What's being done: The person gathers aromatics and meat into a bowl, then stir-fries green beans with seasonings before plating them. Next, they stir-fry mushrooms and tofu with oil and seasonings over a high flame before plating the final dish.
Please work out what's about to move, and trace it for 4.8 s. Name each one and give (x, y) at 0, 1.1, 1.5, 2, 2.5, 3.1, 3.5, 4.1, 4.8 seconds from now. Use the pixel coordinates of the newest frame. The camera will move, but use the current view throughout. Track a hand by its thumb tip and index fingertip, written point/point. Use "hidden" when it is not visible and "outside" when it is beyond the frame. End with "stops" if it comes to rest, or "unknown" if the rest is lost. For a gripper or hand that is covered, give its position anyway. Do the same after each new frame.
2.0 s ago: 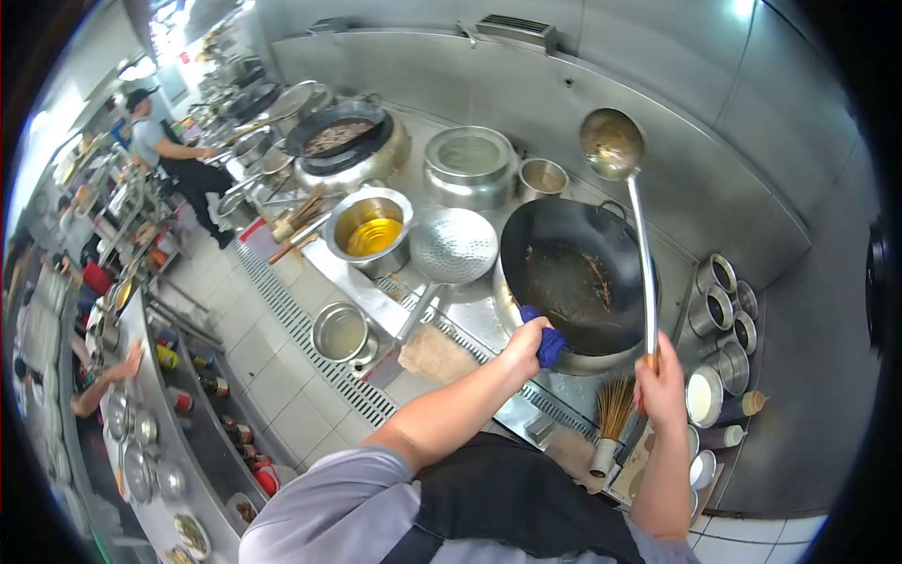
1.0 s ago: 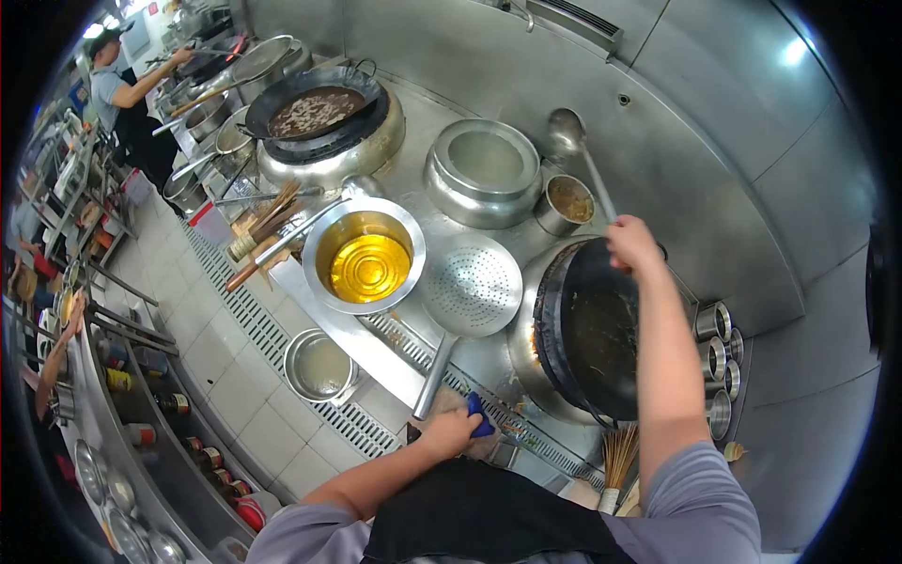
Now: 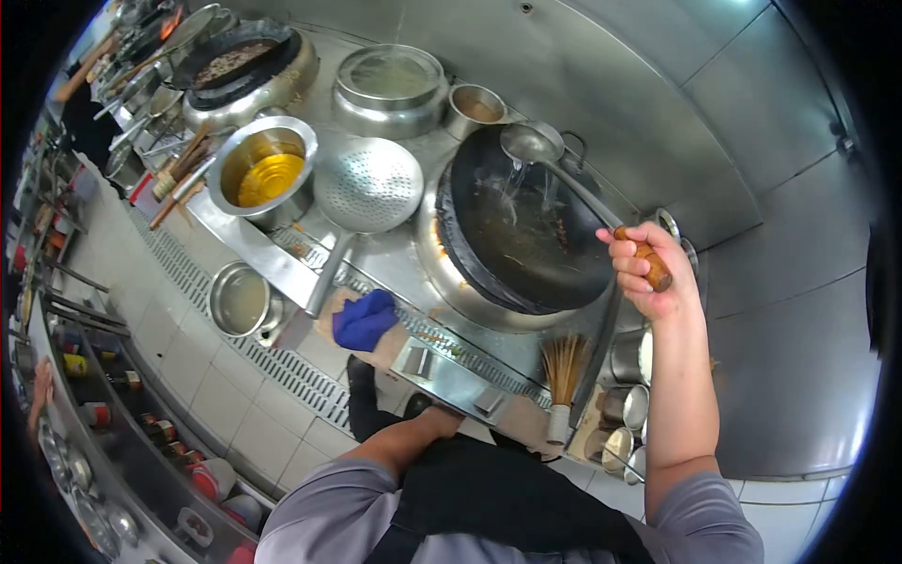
steel ladle with wooden handle: (571, 183) (410, 83) (519, 94) (646, 267) (611, 372) (588, 388) stops
bamboo wok brush: (561, 384) (561, 384) (561, 384) (561, 384) (561, 384) (632, 304) (490, 204) (559, 216) (560, 183)
left hand: (454, 424)/(460, 410) (273, 394)/(269, 387) (402, 287)/(407, 272) (539, 317)/(524, 307) (542, 318)/(523, 313) (482, 336)/(482, 321) (436, 346)/(436, 332) (509, 330)/(533, 299) (506, 333)/(533, 296)
right hand: (633, 229)/(609, 233) (429, 98)/(424, 105) (565, 155)/(543, 156) (623, 385)/(623, 379) (561, 454)/(582, 440) (655, 377)/(664, 336) (528, 231)/(525, 211) (569, 239)/(570, 244) (562, 215)/(564, 213)

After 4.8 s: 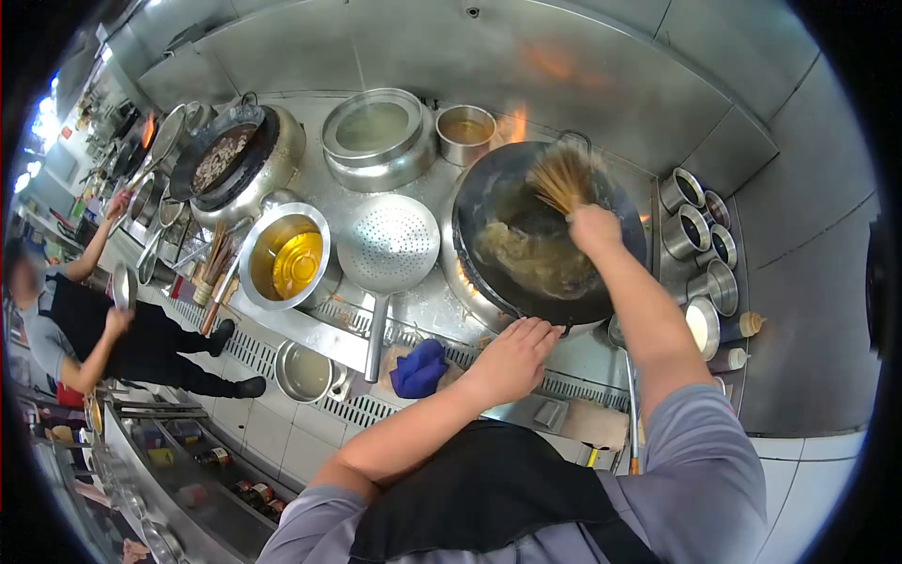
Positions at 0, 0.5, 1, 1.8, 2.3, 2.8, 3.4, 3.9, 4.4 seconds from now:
black wok: (550, 233) (553, 233) (565, 281) (570, 175) (542, 243) (552, 234) (556, 235) (557, 237) (556, 243)
bamboo wok brush: (567, 186) (533, 209) (671, 375) (700, 380) (762, 295) (604, 186) (624, 139) (682, 164) (598, 377)
left hand: (541, 364)/(558, 326) (558, 346)/(555, 334) (566, 395)/(548, 393) (580, 265)/(542, 264) (583, 340)/(552, 341) (568, 344)/(560, 336) (564, 344)/(560, 341) (567, 337)/(556, 335) (448, 462)/(441, 453)
right hand: (575, 224)/(577, 220) (556, 241)/(559, 235) (687, 424)/(691, 384) (701, 434)/(712, 395) (753, 347)/(749, 309) (610, 183)/(622, 174) (616, 185)/(624, 168) (689, 203)/(698, 185) (598, 420)/(610, 387)

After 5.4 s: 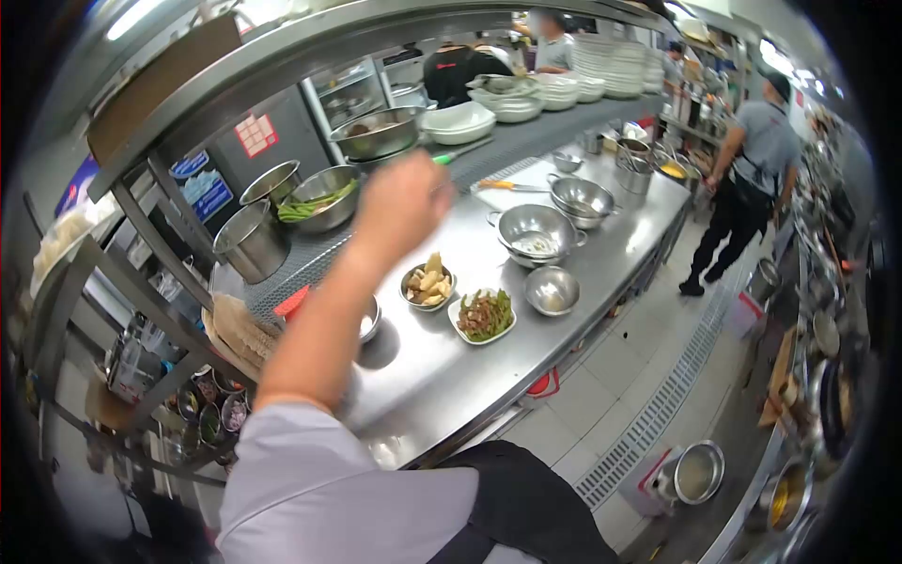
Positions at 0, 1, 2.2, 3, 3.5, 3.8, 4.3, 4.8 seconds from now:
steel bowl of mushrooms: (378, 134) (390, 127) (397, 364) stops
small steel bowl of tofu: (428, 285) (428, 285) (434, 297) (458, 353) (459, 351) (448, 350) (452, 339) (452, 332)
left hand: (444, 194)/(442, 177) (374, 167)/(356, 142) (419, 396)/(408, 393) (434, 354)/(436, 352) (390, 360)/(389, 345) (421, 330)/(419, 321) (430, 309)/(426, 307) (434, 307)/(434, 303)
right hand: outside/(607, 563) (570, 351)/(564, 354) (439, 273)/(445, 278) (484, 345)/(488, 350) (487, 342)/(492, 347) (477, 337)/(484, 342) (479, 331)/(486, 337) (476, 325)/(483, 331)

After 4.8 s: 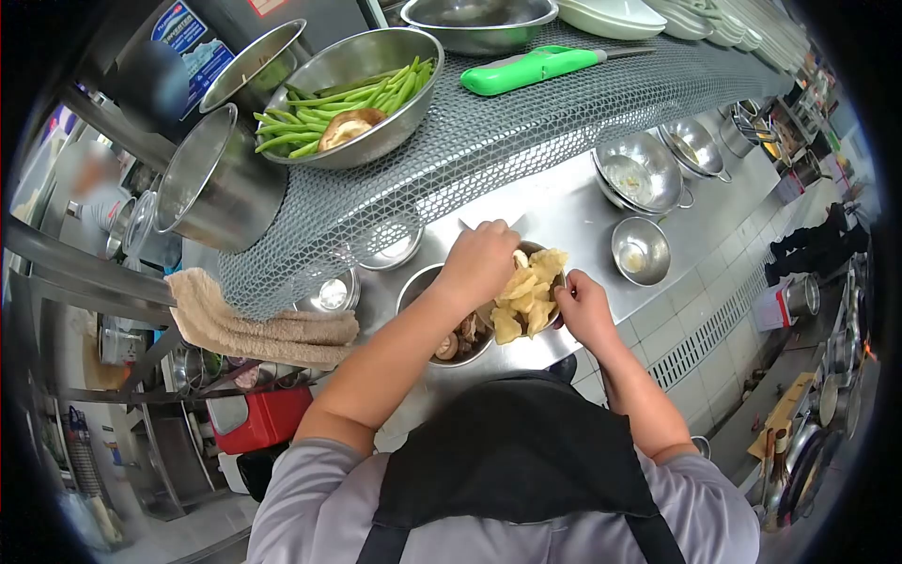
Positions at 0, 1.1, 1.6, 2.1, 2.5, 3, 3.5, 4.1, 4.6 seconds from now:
steel bowl of mushrooms: (445, 317) (445, 317) (446, 314) (454, 316) (502, 353) (625, 490) outside (645, 545) (637, 520)
small steel bowl of tofu: (526, 292) (558, 273) (556, 270) (548, 265) stops
left hand: (509, 256)/(509, 249) (419, 290)/(409, 271) (410, 324)/(404, 316) (415, 321)/(425, 315) (466, 339)/(468, 337) (612, 498)/(618, 493) outside (654, 536)/(652, 536) (643, 508)/(644, 507)
right hand: (558, 290)/(565, 301) (585, 288)/(584, 288) (586, 284)/(584, 282) (607, 356)/(604, 360) outside outside outside outside outside

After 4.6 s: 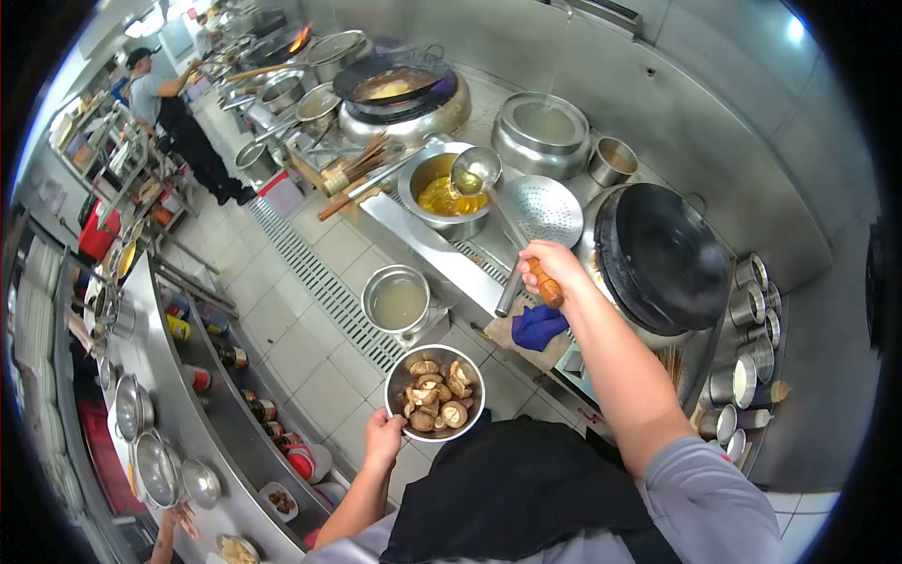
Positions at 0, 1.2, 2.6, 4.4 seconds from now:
steel ladle with wooden handle: (502, 219) (709, 319) (719, 321) (684, 317)
steel bowl of mushrooms: (434, 393) (577, 270) (592, 264) hidden
left hand: (401, 417)/(403, 412) (535, 267)/(538, 265) (566, 276)/(557, 264) (334, 540)/(342, 543)
right hand: (521, 251)/(520, 251) (695, 347)/(694, 354) (720, 401)/(725, 374) (770, 413)/(772, 419)

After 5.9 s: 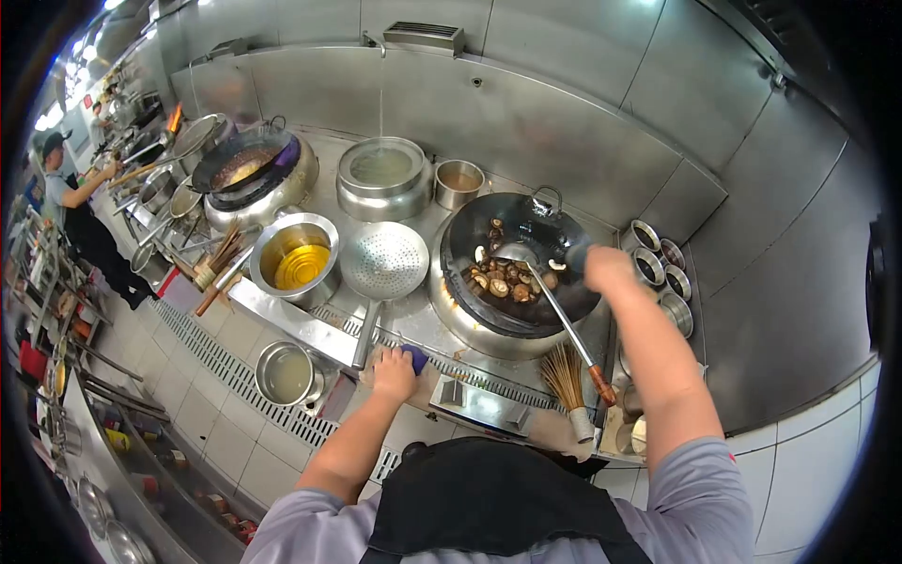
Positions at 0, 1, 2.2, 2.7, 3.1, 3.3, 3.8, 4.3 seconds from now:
steel ladle with wooden handle: (554, 307) (554, 307) (554, 307) (554, 307) (554, 307) (551, 302) (543, 266) (577, 336)
blue cloth: (413, 358) (418, 415) (457, 443) (449, 447) (456, 411) (491, 357) (515, 341) (515, 350)
dark sauce bottle with orange cap: (581, 257) (596, 266) (701, 331) (715, 331) (694, 346) stops
left hand: (417, 376)/(402, 357) (403, 397)/(426, 387) (455, 420)/(474, 418) (445, 416)/(471, 420) (450, 381)/(472, 390) (478, 323)/(502, 339) (519, 317)/(524, 316) (518, 321)/(524, 325)
right hand: (596, 274)/(596, 263) (612, 280)/(609, 261) (693, 323)/(690, 303) (710, 320)/(722, 317) (709, 313)/(720, 306) (585, 363)/(590, 329) (559, 305)/(562, 306) (646, 384)/(646, 361)

